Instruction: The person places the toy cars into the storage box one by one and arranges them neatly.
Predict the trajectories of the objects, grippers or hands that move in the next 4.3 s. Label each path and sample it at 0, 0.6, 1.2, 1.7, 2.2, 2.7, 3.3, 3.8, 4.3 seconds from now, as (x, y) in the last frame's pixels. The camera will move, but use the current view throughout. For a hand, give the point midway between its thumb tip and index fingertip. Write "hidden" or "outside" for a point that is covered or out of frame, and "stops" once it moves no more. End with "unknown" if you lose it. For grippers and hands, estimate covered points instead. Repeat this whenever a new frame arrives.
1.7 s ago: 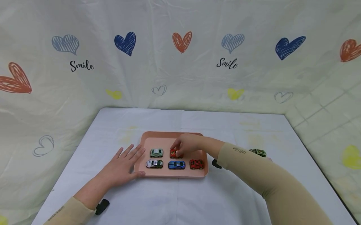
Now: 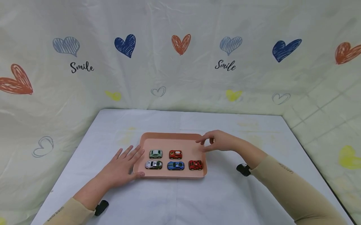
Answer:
green and white striped toy car: hidden (247, 169) (247, 168) (246, 168) (245, 168) (240, 161) (217, 148) (196, 146) (194, 152)
right hand: (205, 148) (234, 157) (252, 168) (252, 170) (249, 169) (244, 162) (221, 149) (200, 147) (197, 153)

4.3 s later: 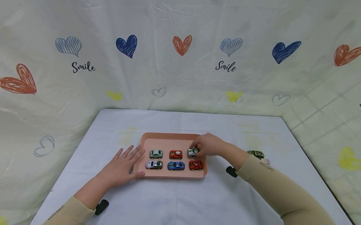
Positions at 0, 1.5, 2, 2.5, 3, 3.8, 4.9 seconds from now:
green camouflage toy car: (256, 154) (256, 154) (256, 154) (256, 154) (254, 153) (254, 153) (244, 145)
right hand: (197, 154) (206, 146) (227, 148) (251, 151) (257, 154) (258, 155) (245, 145)

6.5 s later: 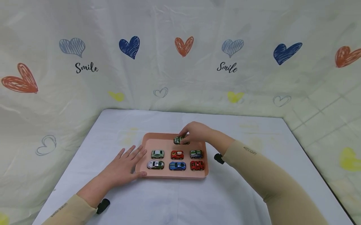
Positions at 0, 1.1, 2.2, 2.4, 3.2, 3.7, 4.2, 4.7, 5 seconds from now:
green camouflage toy car: (181, 141) (176, 146) (164, 144) (162, 144) stops
right hand: (184, 142) (180, 146) (168, 143) (165, 144) (163, 143) (163, 141) (171, 139) (192, 139) (212, 144)

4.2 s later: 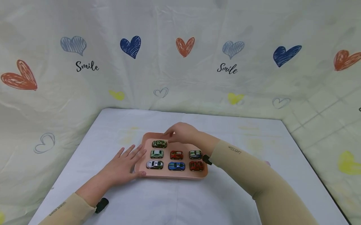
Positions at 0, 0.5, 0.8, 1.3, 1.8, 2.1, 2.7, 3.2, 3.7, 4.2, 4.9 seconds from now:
white and pink toy car: (262, 163) (262, 163) (262, 163) (262, 163) (260, 162) (260, 162) (258, 161) (254, 156) (243, 150) (226, 143) (195, 138)
right hand: (170, 139) (191, 139) (212, 144) (244, 153) (263, 162) (266, 164) (264, 163) (259, 158) (247, 151) (231, 144) (199, 139)

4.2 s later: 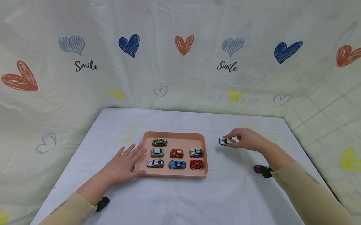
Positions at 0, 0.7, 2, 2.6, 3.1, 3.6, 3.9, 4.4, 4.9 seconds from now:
white and pink toy car: (227, 142) (195, 137) (178, 144) stops
right hand: (231, 142) (199, 138) (181, 143) (181, 143) (181, 139) (190, 138) (201, 139) (227, 146) (247, 155)

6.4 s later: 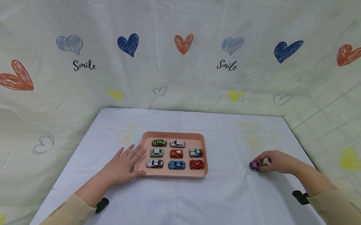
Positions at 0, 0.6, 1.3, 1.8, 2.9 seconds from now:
purple and green toy car: (258, 166) (240, 153) (211, 140) (196, 138) (195, 143)
right hand: (262, 168) (243, 155) (213, 143) (197, 141) (197, 145)

